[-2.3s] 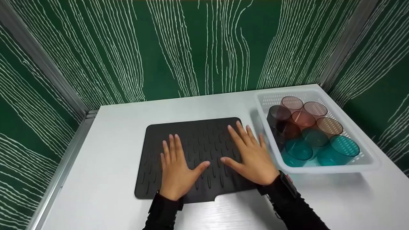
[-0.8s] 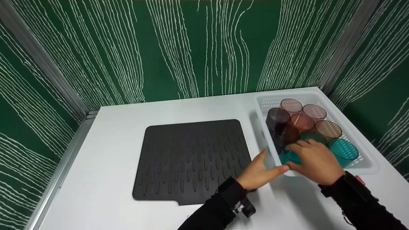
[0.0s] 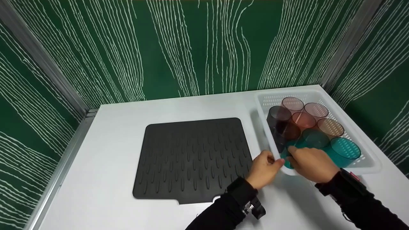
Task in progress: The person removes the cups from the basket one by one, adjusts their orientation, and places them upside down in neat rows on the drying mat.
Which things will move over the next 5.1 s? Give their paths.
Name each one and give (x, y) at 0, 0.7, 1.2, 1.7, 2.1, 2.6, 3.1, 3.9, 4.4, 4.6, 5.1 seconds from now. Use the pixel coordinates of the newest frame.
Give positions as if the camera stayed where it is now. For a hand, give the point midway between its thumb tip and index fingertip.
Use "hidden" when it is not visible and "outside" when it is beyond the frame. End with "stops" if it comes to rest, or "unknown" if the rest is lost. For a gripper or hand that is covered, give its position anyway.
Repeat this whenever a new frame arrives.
teal plastic cup: (294, 155) (300, 141) (289, 125) (257, 129) (237, 139) (224, 142) (208, 136) (166, 127) (158, 130) stops
left hand: (287, 160) (289, 161) (284, 157) (237, 129) (224, 128) (218, 130) (208, 122) (175, 114) (173, 119) stops
right hand: (298, 159) (310, 142) (303, 129) (274, 133) (253, 142) (238, 149) (237, 152) (240, 163) (240, 175) stops

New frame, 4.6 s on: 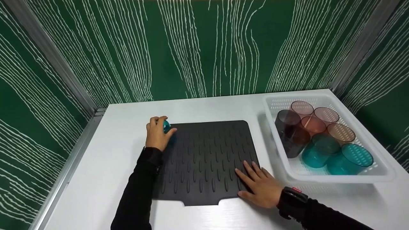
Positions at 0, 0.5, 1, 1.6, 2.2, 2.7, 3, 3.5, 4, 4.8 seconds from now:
left hand: (180, 121) (183, 120) (181, 119) (180, 120) (179, 120) (212, 122) (245, 136) (282, 162) (297, 168) (298, 171)
right hand: (246, 180) (245, 180) (245, 180) (246, 181) (244, 174) (249, 159) (265, 143) (291, 135) (300, 145) (300, 140)

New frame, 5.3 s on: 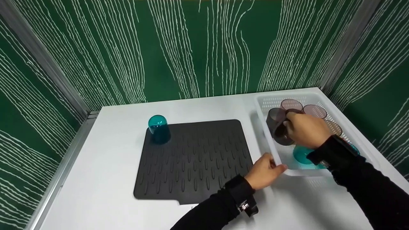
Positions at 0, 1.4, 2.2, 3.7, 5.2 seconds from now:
dark gray plastic cup: (287, 129) (238, 146) (222, 139) (193, 126) (194, 126)
left hand: (288, 166) (234, 136) (227, 127) (209, 120) (227, 117)
right hand: (297, 125) (252, 153) (246, 154) (242, 179) (243, 167)

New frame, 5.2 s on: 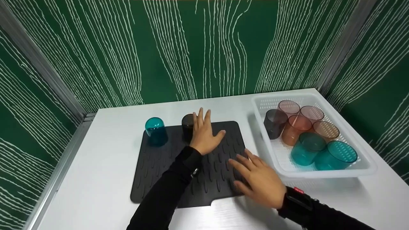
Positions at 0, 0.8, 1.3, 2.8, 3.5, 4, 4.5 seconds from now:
dark gray plastic cup: (275, 124) (275, 124) (274, 124) (276, 120) (264, 114) (247, 130) (235, 143)
left hand: (225, 119) (267, 147) (287, 163) (287, 165) (275, 151) (232, 125) (226, 129)
right hand: (240, 169) (277, 117) (279, 119) (285, 123) (280, 121) (265, 139) (251, 153)

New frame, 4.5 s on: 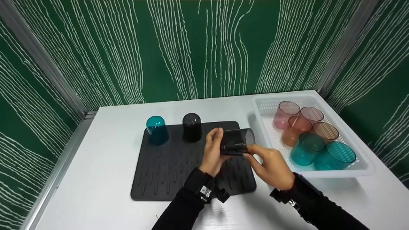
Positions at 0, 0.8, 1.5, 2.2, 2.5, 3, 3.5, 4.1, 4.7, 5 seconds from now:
dark gray plastic cup: (236, 142) (226, 144) (219, 130) (222, 128) (222, 128) (225, 127) stops
left hand: (227, 128) (228, 131) (226, 120) (236, 125) (238, 125) (236, 120) (238, 122) (236, 124) (246, 121) (252, 127)
right hand: (251, 152) (247, 159) (245, 176) (244, 183) (244, 183) unknown

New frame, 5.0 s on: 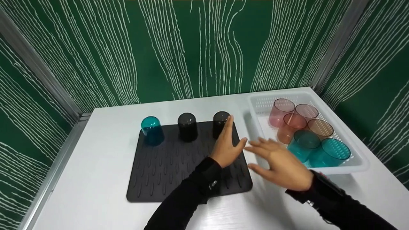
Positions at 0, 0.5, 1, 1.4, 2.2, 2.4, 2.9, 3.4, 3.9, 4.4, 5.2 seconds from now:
teal plastic cup: (304, 146) (304, 146) (304, 146) (301, 148) (300, 148) (299, 148) (288, 135) (272, 128) (250, 146) (241, 154) (212, 148)
left hand: (247, 126) (268, 149) (280, 160) (281, 163) (281, 163) (280, 163) (281, 163) (270, 149) (244, 133) (238, 136) (212, 130)
right hand: (254, 155) (286, 134) (300, 134) (303, 141) (303, 143) (304, 141) (298, 132) (290, 132) (263, 153) (251, 163) (241, 160)

